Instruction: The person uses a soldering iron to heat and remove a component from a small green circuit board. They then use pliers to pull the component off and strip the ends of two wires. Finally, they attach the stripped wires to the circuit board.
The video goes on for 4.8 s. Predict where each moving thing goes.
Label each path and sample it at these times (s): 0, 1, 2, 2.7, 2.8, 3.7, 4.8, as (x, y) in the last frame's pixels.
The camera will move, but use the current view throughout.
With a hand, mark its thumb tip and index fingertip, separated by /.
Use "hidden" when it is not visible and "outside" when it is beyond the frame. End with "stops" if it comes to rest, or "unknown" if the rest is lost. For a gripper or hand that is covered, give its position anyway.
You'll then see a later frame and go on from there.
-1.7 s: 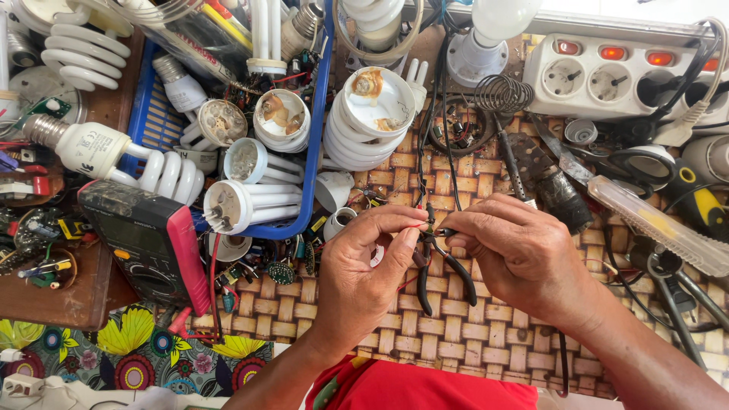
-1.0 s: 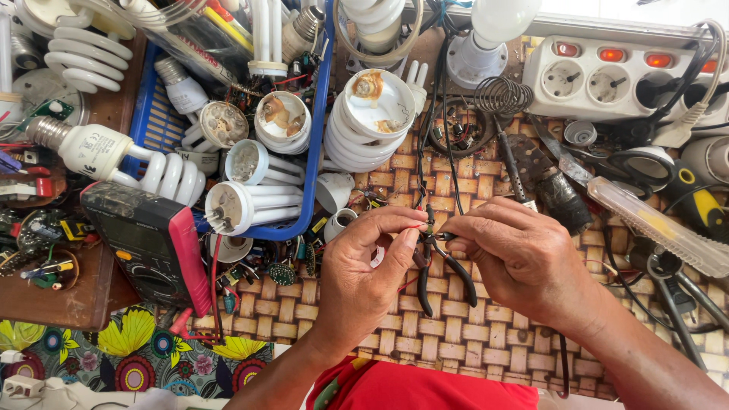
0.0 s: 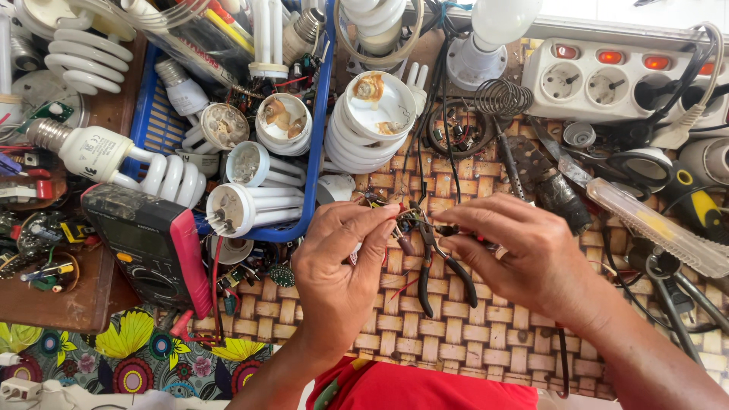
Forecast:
small round circuit board with red wires: (402, 222) (523, 219) (532, 222) hidden hidden (377, 191) (366, 183)
black test lead wire: (458, 196) hidden hidden hidden hidden (416, 191) (408, 180)
left hand: (390, 224)/(393, 209) (532, 183)/(529, 179) (529, 185)/(532, 178) (507, 234)/(508, 236) (500, 221)/(501, 215) (366, 157)/(365, 151) (353, 143)/(353, 143)
right hand: (446, 243)/(438, 219) (638, 117)/(637, 103) (628, 59)/(628, 48) (574, 166)/(569, 169) (580, 141)/(581, 152) (433, 208)/(422, 213) (417, 204)/(413, 203)

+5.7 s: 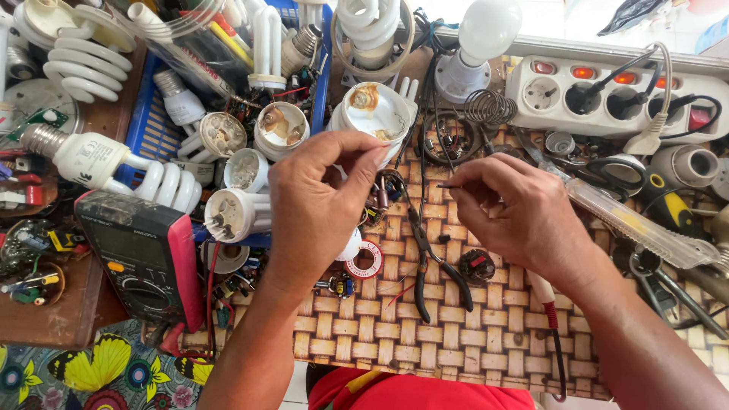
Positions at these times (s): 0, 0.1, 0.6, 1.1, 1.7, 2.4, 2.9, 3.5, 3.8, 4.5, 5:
small round circuit board with red wires: (387, 189) (397, 193) (420, 210) (420, 211) (422, 211) (416, 206) (418, 206) (420, 208) (425, 210) (432, 215) (433, 214)
black test lead wire: (450, 169) (452, 166) (450, 167) (450, 166) (451, 168) (465, 178) (457, 182) (468, 169) (457, 172) (459, 172) (464, 171)
left hand: (381, 151)/(381, 153) (394, 159)/(394, 163) (420, 181)/(420, 183) (420, 182)/(419, 185) (422, 185)/(423, 185) (411, 170)/(412, 175) (414, 171)/(415, 176) (418, 175)/(417, 179) (425, 186)/(428, 183) (433, 190)/(436, 189) (434, 194)/(436, 194)
right hand: (458, 191)/(456, 185) (455, 184)/(456, 183) (451, 183)/(454, 185) (450, 183)/(453, 185) (453, 185)/(457, 185) (488, 188)/(467, 192) (485, 193)/(457, 201) (477, 187)/(474, 181) (460, 190)/(463, 186) (460, 187)/(465, 184) (467, 185)/(470, 184)

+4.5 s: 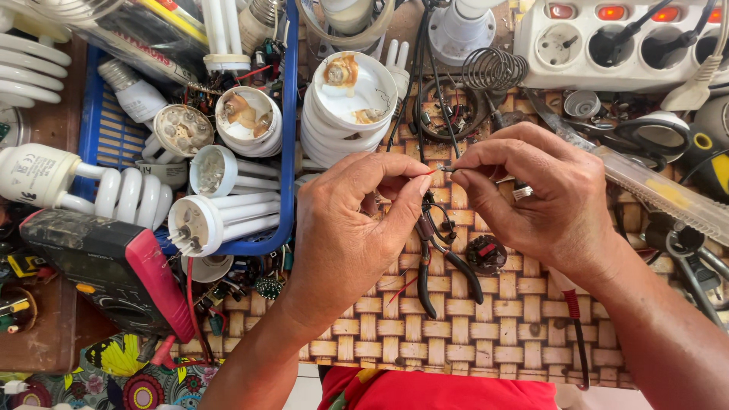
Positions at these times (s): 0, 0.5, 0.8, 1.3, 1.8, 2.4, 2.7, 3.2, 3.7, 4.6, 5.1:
small round circuit board with red wires: (425, 208) (426, 206) (426, 206) (401, 190) (389, 183) (415, 187) (493, 200) (534, 188) (470, 197) (393, 207) (372, 195)
black test lead wire: (457, 151) (463, 149) (461, 147) (468, 137) (452, 151) (449, 160) hidden hidden hidden (456, 189) (461, 186)
black power plug: (611, 47) (611, 47) (611, 47) (611, 47) (611, 47) (611, 47) (620, 40) (603, 39) (693, 82) hidden hidden
left hand: (424, 178)/(428, 177) (426, 182)/(429, 182) (423, 180)/(426, 180) (385, 156)/(388, 157) (372, 145)/(375, 146) (405, 152)/(405, 150) (504, 152)/(509, 148) (552, 131)/(553, 132) (456, 156)/(459, 154) (351, 183)/(345, 174) (313, 178)/(311, 174)
right hand: (459, 169)/(465, 164) (467, 165)/(471, 165) (463, 166)/(468, 162) (473, 153)/(475, 147) (437, 183)/(449, 185) (468, 174)/(468, 166) (619, 48)/(620, 28) (616, 33)/(600, 26) (667, 88)/(690, 66) (414, 248)/(425, 229) (411, 248)/(435, 236)

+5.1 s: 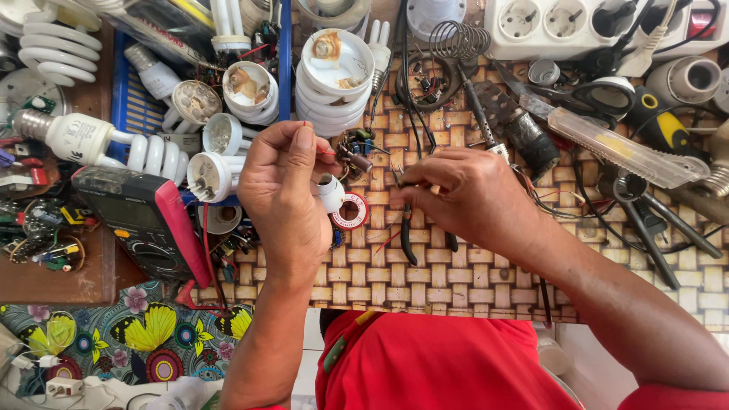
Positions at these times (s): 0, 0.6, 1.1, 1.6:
small round circuit board with red wires: (355, 149) (371, 152) (372, 145) (372, 145)
left hand: (305, 134)/(305, 132) (318, 141)/(320, 138) (376, 168)/(347, 115) (373, 162)/(347, 108)
right hand: (391, 197)/(412, 187) (384, 167)/(390, 139) (388, 164)/(388, 142) (409, 131)/(395, 124)

